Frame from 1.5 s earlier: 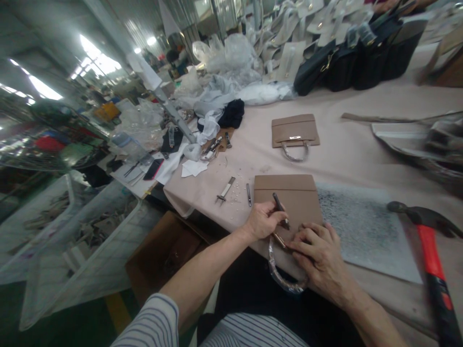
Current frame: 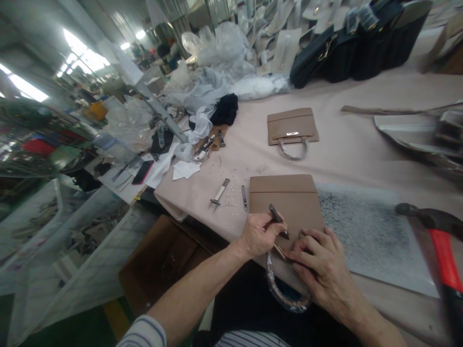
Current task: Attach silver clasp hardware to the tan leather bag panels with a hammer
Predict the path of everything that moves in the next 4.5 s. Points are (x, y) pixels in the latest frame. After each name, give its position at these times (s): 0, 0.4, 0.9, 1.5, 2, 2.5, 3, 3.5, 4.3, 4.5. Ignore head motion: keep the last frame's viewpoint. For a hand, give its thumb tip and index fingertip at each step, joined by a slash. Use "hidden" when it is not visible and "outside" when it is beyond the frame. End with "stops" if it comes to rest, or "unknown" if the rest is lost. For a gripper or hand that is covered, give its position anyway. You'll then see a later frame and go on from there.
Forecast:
flat steel blade tool: (279, 220) (280, 219) (275, 215) (278, 219) (282, 225) (288, 226) (287, 228) (283, 222) (311, 242) (316, 245)
left hand: (285, 224)/(286, 226) (286, 225)/(287, 227) (285, 216)/(280, 216) (285, 222)/(284, 223) (289, 231)/(289, 232) (293, 233)/(290, 234) (291, 235)/(289, 235) (288, 229)/(289, 231) (294, 247)/(286, 217) (293, 250)/(285, 218)
right hand: (295, 262)/(283, 254) (296, 261)/(282, 253) (296, 261)/(285, 255) (295, 261)/(285, 255) (296, 262)/(283, 253) (295, 265)/(281, 256) (305, 276)/(293, 257) (298, 252)/(293, 248) (296, 239)/(296, 237) (298, 242)/(298, 238)

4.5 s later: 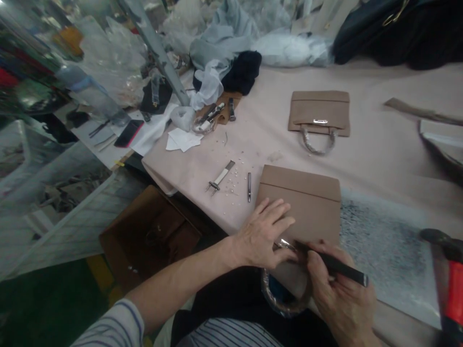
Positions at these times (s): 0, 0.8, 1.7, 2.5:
flat steel blade tool: (334, 263) (327, 260) (334, 267) (321, 258)
left hand: (300, 258)/(296, 222) (291, 253)/(284, 244) (286, 259)/(280, 249) (288, 254)/(280, 249)
right hand: (312, 255)/(310, 249) (308, 246)/(308, 244) (309, 251)/(311, 252) (300, 251)/(301, 249)

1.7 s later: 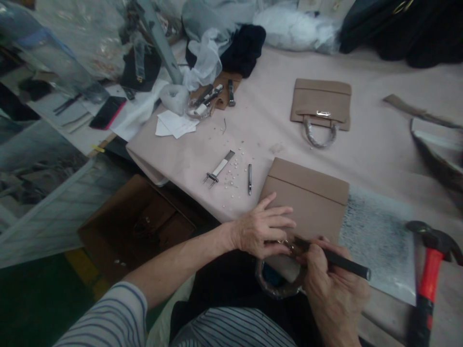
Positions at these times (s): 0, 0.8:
flat steel blade tool: (336, 259) (327, 253)

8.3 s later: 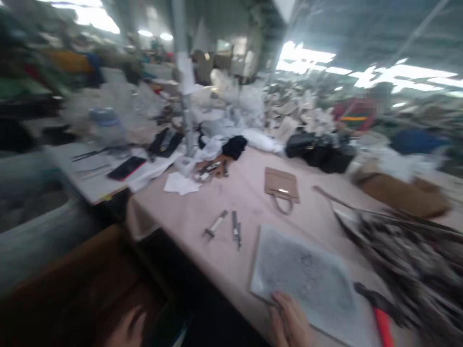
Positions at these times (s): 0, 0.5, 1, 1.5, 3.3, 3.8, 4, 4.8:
tan leather bag panel with handle: (281, 184) (281, 184) (282, 187) (273, 246) hidden hidden hidden hidden
tan leather bag panel with handle: hidden hidden hidden hidden hidden (133, 310) (130, 308) (131, 331)
right hand: (283, 313)/(281, 296) (330, 294)/(328, 281) (316, 292)/(318, 277) (339, 304)/(348, 283) unknown

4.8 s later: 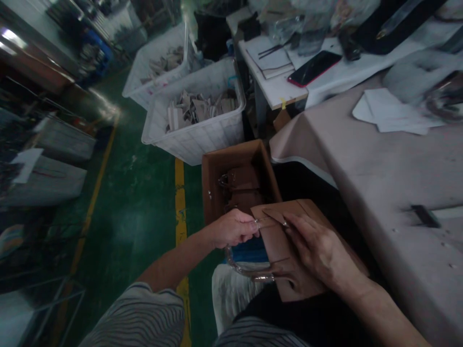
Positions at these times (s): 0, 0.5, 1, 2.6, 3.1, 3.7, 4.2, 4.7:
tan leather bag panel with handle: (297, 249) (342, 295) outside hidden hidden hidden outside hidden
left hand: (267, 226)/(257, 238) (292, 263)/(269, 264) (357, 329)/(301, 306) unknown
right hand: (291, 229)/(281, 217) (336, 258)/(321, 243) outside unknown

